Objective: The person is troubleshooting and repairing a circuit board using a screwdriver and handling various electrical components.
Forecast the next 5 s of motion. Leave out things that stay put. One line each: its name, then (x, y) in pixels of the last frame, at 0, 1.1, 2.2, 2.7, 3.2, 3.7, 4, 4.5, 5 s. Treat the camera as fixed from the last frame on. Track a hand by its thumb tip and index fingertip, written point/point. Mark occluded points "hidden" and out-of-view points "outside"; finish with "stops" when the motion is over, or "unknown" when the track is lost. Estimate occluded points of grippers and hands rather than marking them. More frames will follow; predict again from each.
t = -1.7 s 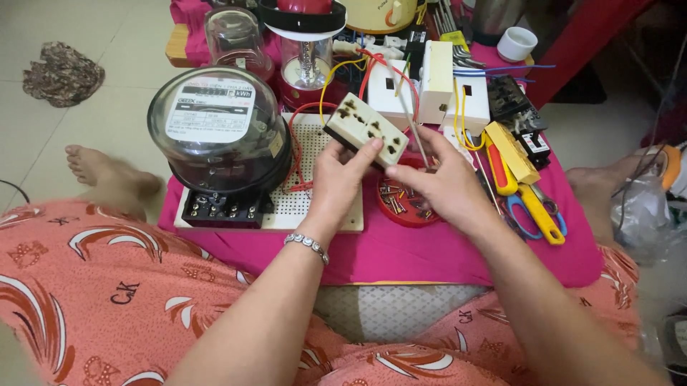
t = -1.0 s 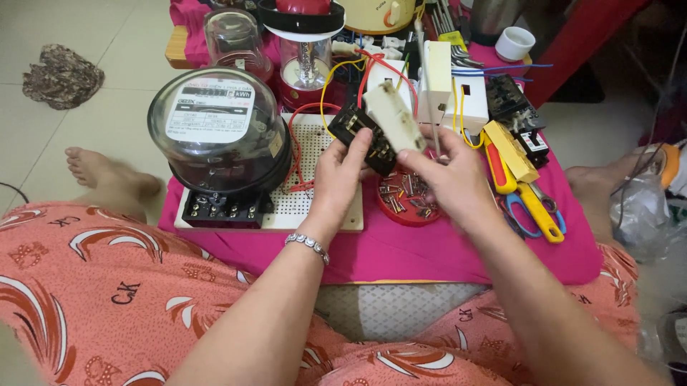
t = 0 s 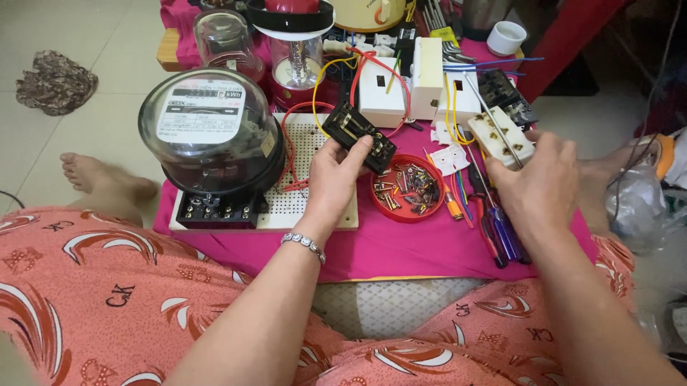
white socket cover with scorched holes: (500, 136) (485, 145) stops
long screwdriver with dark red handle: (514, 154) (485, 164) (439, 214) (439, 219) (435, 222) (433, 221) (435, 226) (437, 221) (448, 218)
left hand: (366, 144)/(365, 146) (363, 144)/(364, 138) (358, 137)/(355, 133) (362, 144)/(356, 134) (357, 146)/(360, 139) (356, 146)/(359, 140) (357, 145)/(360, 139) (373, 159)/(365, 138) (373, 158)/(365, 138)
right hand: (496, 162)/(535, 140) (474, 186)/(493, 150) (455, 234)/(441, 211) (451, 240)/(442, 215) (449, 241)/(433, 221) (448, 240)/(431, 224) (451, 231)/(419, 222) (447, 232)/(424, 220) (449, 236)/(438, 207)

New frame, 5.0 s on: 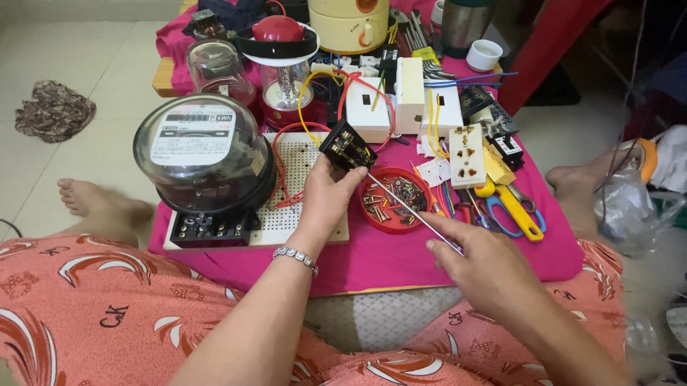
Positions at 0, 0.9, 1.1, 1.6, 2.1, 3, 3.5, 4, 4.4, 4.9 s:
long screwdriver with dark red handle: (434, 231) (428, 226) (429, 225) (432, 217) (434, 218) stops
right hand: (435, 248)/(425, 220) (440, 245)/(426, 226) (440, 242)/(426, 224) (441, 230)/(434, 212) (451, 234)/(439, 223) (447, 236)/(438, 229) (458, 235)/(445, 227) (459, 231)/(450, 225) (455, 233)/(446, 228) (451, 237)/(442, 228)

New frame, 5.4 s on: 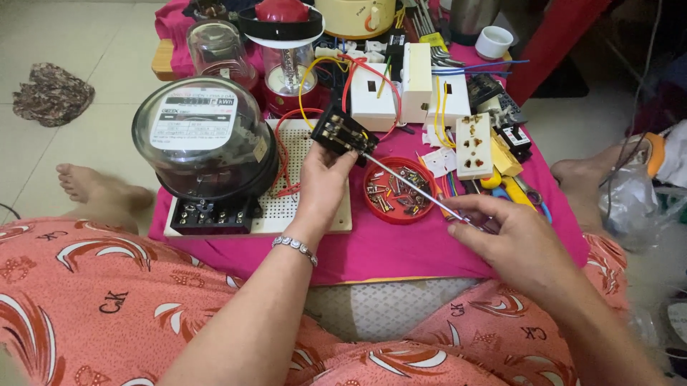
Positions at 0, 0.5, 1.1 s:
long screwdriver with dark red handle: (439, 203) (460, 205) (438, 195)
left hand: (352, 158)/(349, 140) (346, 150)/(335, 138) (345, 149)/(337, 137)
right hand: (454, 230)/(448, 212) (459, 221)/(459, 202) (435, 206)/(436, 190)

